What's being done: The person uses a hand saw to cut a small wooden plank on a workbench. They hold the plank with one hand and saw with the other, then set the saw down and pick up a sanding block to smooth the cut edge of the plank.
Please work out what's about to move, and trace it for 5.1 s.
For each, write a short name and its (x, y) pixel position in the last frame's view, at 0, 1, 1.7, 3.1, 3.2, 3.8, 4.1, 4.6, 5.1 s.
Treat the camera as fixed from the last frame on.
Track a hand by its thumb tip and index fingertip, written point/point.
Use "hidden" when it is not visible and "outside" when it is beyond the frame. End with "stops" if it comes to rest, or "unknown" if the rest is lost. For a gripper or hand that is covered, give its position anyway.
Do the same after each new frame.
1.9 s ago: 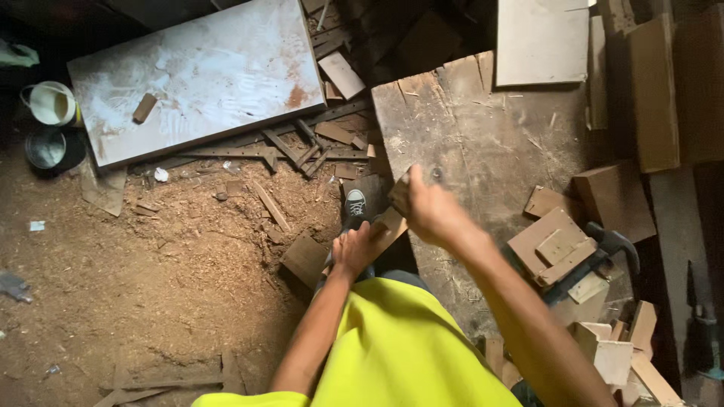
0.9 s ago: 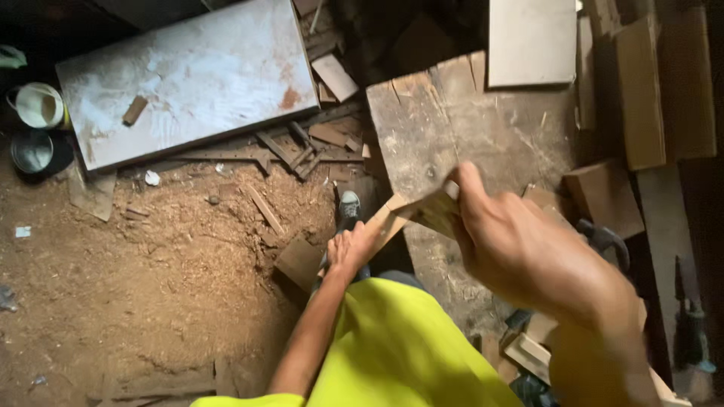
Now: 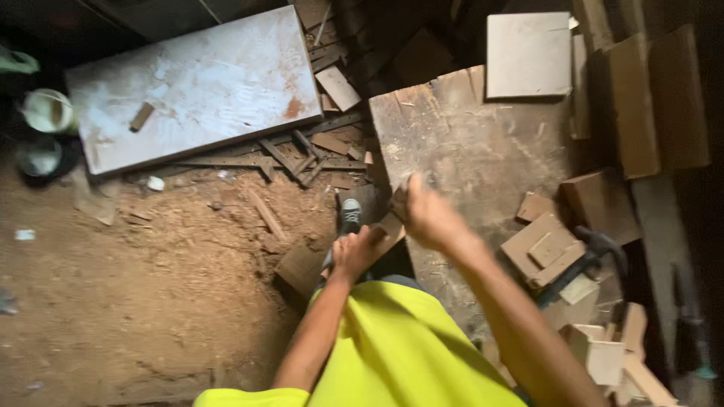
hand saw: (399, 201) (408, 198) (421, 197) (450, 191) (415, 195) (409, 200) (477, 197) (467, 194) (372, 227)
small wooden plank: (381, 235) (377, 231) (376, 223) (377, 225) (377, 226) (376, 231) (378, 227) (378, 221) (356, 247)
left hand: (388, 238)/(368, 236) (381, 232)/(364, 230) (375, 231)/(358, 226) (378, 231)/(359, 228) (377, 233)/(359, 232) (374, 234)/(361, 230) (380, 232)/(359, 233) (376, 232)/(358, 229) (384, 236)/(369, 229)
right hand: (402, 198)/(408, 190) (407, 189)/(425, 185) (437, 199)/(444, 203) (474, 182)/(487, 190) (422, 199)/(436, 184) (408, 199)/(425, 191) (506, 193)/(513, 188) (466, 196)/(480, 184) (384, 216)/(391, 175)

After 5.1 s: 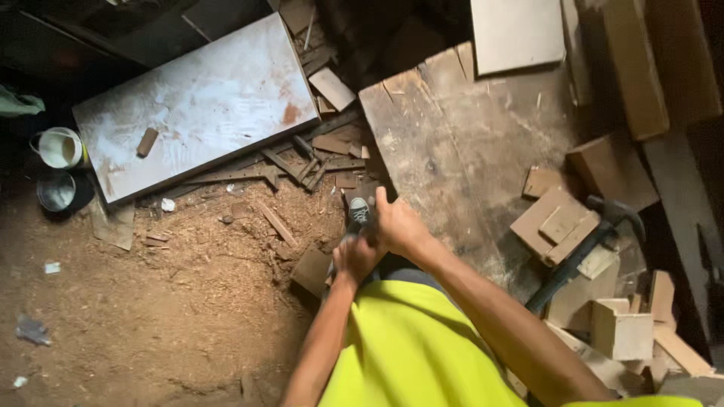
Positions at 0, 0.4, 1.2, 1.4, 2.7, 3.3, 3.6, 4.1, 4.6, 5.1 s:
hand saw: (371, 230) (410, 205) (407, 203) (405, 210) (409, 208) (410, 201) (415, 194) (418, 192) (398, 191) (426, 188)
small wooden plank: (361, 250) (378, 229) (379, 229) (377, 231) (379, 235) (380, 225) (378, 217) stops
left hand: (387, 237)/(373, 231) (377, 236)/(359, 236) (379, 236)/(363, 235) (381, 240)/(374, 223) (381, 241)/(376, 222) (385, 227)/(367, 229) (381, 218)/(360, 218) (380, 220)/(361, 226) (381, 220)/(361, 223) (382, 218)/(361, 218)
right hand: (383, 218)/(385, 176) (425, 193)/(426, 206) (420, 206)/(428, 195) (422, 215)/(426, 200) (422, 212)/(430, 199) (428, 206)/(430, 204) (425, 191)/(438, 189) (428, 166)/(437, 198) (404, 186)/(414, 177) (439, 188)/(457, 176)

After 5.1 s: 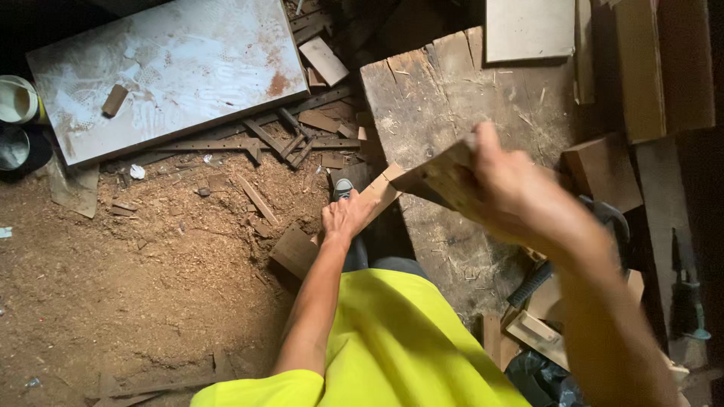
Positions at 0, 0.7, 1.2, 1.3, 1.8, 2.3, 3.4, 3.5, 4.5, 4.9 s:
hand saw: (441, 177) (421, 185) (422, 185) (417, 189) (416, 186) (440, 189) (457, 185) (441, 182) (471, 193) (437, 191)
right hand: (456, 179)/(476, 168) (426, 186)/(445, 185) (426, 185)/(450, 179) (425, 186)/(443, 171) (433, 185)/(446, 173) (441, 189)/(467, 170) (469, 186)/(491, 176) (444, 177)/(467, 168) (508, 205)/(525, 206) (445, 190)/(458, 190)

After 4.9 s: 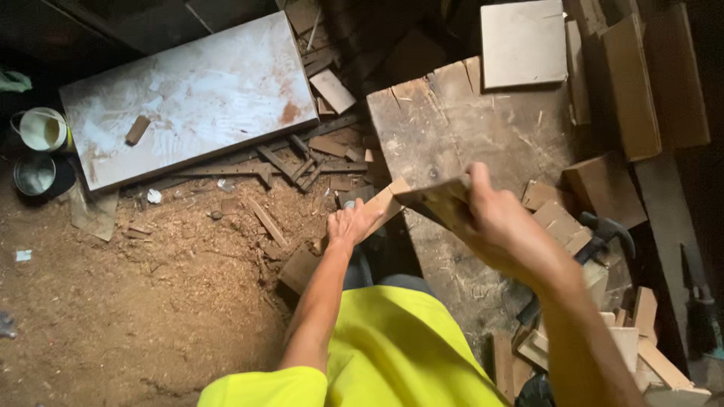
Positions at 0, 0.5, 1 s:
hand saw: (440, 202) (435, 201) (423, 193)
right hand: (448, 201)/(460, 202) (447, 197)/(460, 200) (435, 195)/(448, 193)

